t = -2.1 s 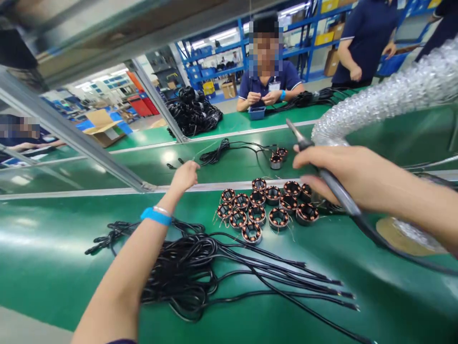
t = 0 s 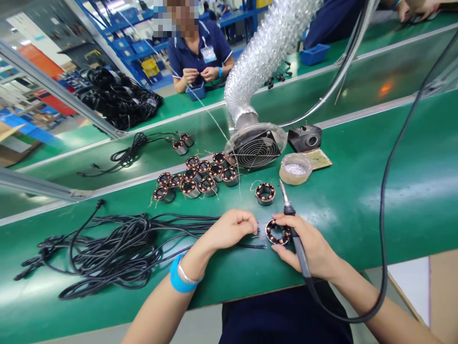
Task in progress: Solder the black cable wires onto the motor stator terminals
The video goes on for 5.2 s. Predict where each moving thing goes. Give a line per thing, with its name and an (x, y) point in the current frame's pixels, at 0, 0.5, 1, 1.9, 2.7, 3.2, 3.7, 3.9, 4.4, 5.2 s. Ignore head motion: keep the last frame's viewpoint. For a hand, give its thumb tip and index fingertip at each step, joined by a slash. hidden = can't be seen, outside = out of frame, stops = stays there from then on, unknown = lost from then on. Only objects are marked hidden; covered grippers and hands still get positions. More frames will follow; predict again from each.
soldering iron: (296, 237) (299, 238) (302, 238) (303, 238) (305, 230) (294, 234) (275, 237) (288, 226) (287, 234) (335, 247)
copper-wound motor stator: (278, 232) (283, 231) (282, 231) (280, 237) (283, 235) (280, 232) (271, 234) (267, 234) (263, 229) (273, 229)
black power cable: hidden hidden (201, 244) (111, 254) (183, 237) (184, 252) (183, 254) (183, 253) (186, 251) (184, 249)
thin silver solder wire: (228, 139) (228, 135) (219, 133) (214, 125) (197, 140) (188, 139) (195, 135) (188, 145) (179, 148) (192, 142)
left hand: (256, 229)/(256, 235) (264, 237)/(255, 246) (271, 246)/(268, 245) (179, 219)/(184, 228) (254, 233)/(248, 241) (260, 220)/(262, 226) (260, 225)/(259, 235) (260, 225)/(256, 234) (262, 220)/(256, 231) (259, 217)/(257, 225)
right hand: (279, 242)/(276, 223) (280, 241)/(279, 224) (282, 240)/(283, 222) (281, 243)/(283, 220) (280, 226)/(280, 217) (266, 223)/(271, 216) (258, 227)/(248, 225) (264, 217)/(255, 218) (268, 220)/(254, 219) (299, 233)/(291, 225)

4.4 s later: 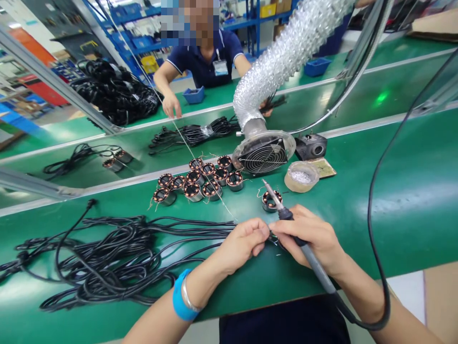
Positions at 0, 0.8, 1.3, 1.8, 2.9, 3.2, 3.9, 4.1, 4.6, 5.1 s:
soldering iron: (302, 245) (355, 261) (350, 261) (352, 274) (307, 252) (310, 254) (312, 257) (308, 254) (337, 268) (367, 271)
copper-wound motor stator: (278, 239) (288, 239) (288, 239) (288, 239) (283, 240) (286, 241) (288, 239) stops
thin silver solder wire: (190, 150) (201, 144) (202, 147) (205, 151) (202, 150) (198, 153) stops
right hand: (280, 228)/(268, 228) (314, 244)/(307, 236) (309, 246)/(301, 236) (314, 254)/(305, 242) (282, 231)/(274, 231) (282, 239)/(275, 231) (287, 237)/(279, 235) (287, 237)/(280, 234) (303, 242)/(293, 225) (323, 254)/(315, 246)

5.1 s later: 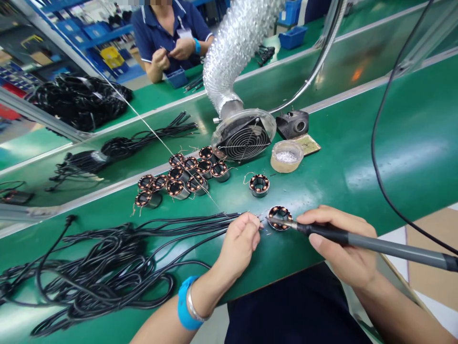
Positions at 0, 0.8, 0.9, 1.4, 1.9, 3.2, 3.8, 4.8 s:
soldering iron: (351, 239) (357, 259) (358, 259) (298, 238) (296, 241) (304, 239) (366, 245) (373, 270)
thin silver solder wire: (168, 149) (170, 151) (171, 150) (169, 149) (171, 149) (169, 144) (174, 142) (177, 146)
left hand: (261, 217)/(260, 229) (261, 218)/(261, 230) (261, 218)/(261, 230) (262, 217)/(260, 232) (263, 222)/(262, 239) (267, 217)/(260, 231) (265, 220)/(256, 234) (263, 221)/(257, 236)
right hand: (310, 230)/(301, 224) (315, 241)/(303, 233) (316, 242)/(302, 232) (271, 221)/(261, 222) (273, 222)/(262, 223) (278, 221)/(271, 219) (322, 235)/(312, 227) (326, 247)/(316, 240)

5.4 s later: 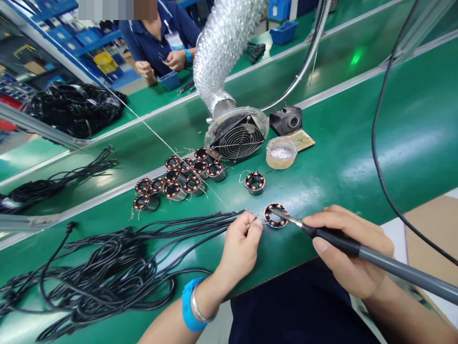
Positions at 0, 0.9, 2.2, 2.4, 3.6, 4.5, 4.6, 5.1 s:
soldering iron: (361, 252) (363, 261) (319, 220) (300, 232) (288, 221) (292, 227) (299, 221) (286, 196)
copper-wound motor stator: (276, 216) (276, 216) (276, 216) (273, 215) (271, 214) (275, 221) (281, 220) (285, 245)
copper-wound motor stator: (255, 183) (255, 183) (255, 183) (255, 183) (255, 183) (255, 183) (255, 183) (264, 188)
black power cable: (186, 270) (186, 270) (188, 270) (188, 268) (187, 266) (189, 269) (230, 271) (234, 293)
thin silver solder wire: (170, 148) (171, 149) (172, 149) (172, 150) (183, 139) (163, 163) (157, 164) (165, 143)
left hand: (259, 219)/(254, 234) (261, 220)/(254, 235) (262, 218)/(256, 234) (262, 217)/(259, 232) (264, 222)/(264, 223) (256, 226)/(267, 228) (246, 206)/(254, 213) (242, 187)/(249, 190)
right hand: (314, 234)/(307, 224) (317, 245)/(307, 237) (290, 206)/(285, 199) (277, 222)/(270, 219) (268, 218)/(259, 207) (271, 215)/(265, 208) (273, 219)/(273, 207) (267, 201)/(264, 182)

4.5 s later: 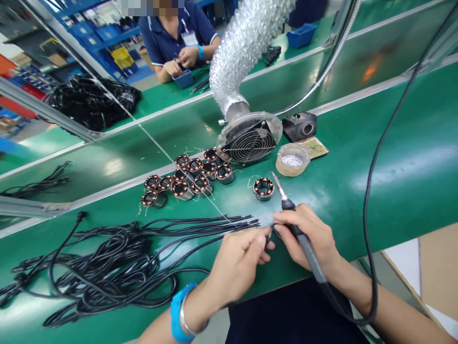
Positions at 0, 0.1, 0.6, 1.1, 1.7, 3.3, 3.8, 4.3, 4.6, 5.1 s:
soldering iron: (302, 240) (309, 234) (296, 205) (294, 212) (295, 214) hidden hidden (299, 219) (309, 210) (304, 208)
copper-wound motor stator: (283, 230) (289, 230) (292, 255) stops
copper-wound motor stator: (263, 189) (263, 189) (274, 196) (276, 212) (279, 212) hidden hidden (280, 216) stops
black power cable: (193, 271) (234, 277) (237, 301) stops
black power cable: hidden hidden hidden hidden (203, 234) (173, 257) (85, 285) (205, 221) (236, 227) (228, 239)
thin silver solder wire: (175, 163) (169, 164) (177, 142) (187, 135) (197, 139) (171, 126) (158, 125) (158, 138) (161, 152) (163, 156)
left hand: (264, 235)/(274, 237) (254, 213)/(262, 220) (250, 192)/(257, 195) (269, 205)/(258, 211) (253, 212)/(252, 217) (236, 244)/(241, 244) (147, 253)/(150, 257) (188, 239)/(178, 244) (227, 232)/(223, 240) (220, 244)/(216, 251)
right hand: (280, 224)/(275, 217) (282, 228)/(283, 216) (275, 209)/(274, 189) (279, 223)/(273, 204) (281, 224)/(276, 204) unknown

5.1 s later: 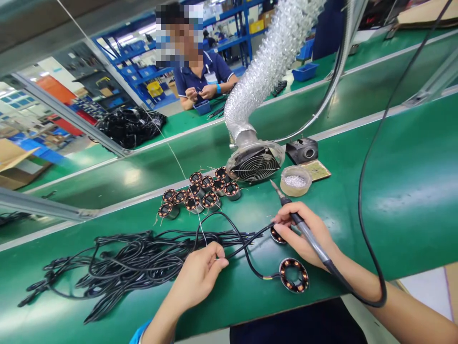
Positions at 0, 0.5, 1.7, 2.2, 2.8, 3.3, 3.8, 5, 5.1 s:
soldering iron: (303, 227) (300, 240) (292, 224) (326, 231) (329, 230) (323, 243) (326, 251) (294, 232) (293, 232)
black power cable: (233, 253) (210, 255) (209, 241) (210, 241) (213, 241) (214, 241) (214, 241) (208, 240) (208, 240)
thin silver solder wire: (182, 174) (204, 156) (193, 168) (199, 166) (200, 168) stops
left hand: (225, 258)/(221, 265) (266, 225)/(269, 235) (264, 218)/(260, 228) (260, 215)/(256, 222) (263, 217)/(261, 223) (264, 217)/(262, 224) (264, 217)/(262, 224) (269, 220)/(262, 229) (268, 220)/(261, 228)
right hand: (278, 224)/(279, 217) (274, 228)/(274, 226) (270, 216)/(264, 212) (300, 222)/(290, 204) (299, 225)/(290, 218) (294, 234)/(283, 227) (296, 240)/(285, 230) (273, 218)/(264, 219) (275, 220)/(265, 220)

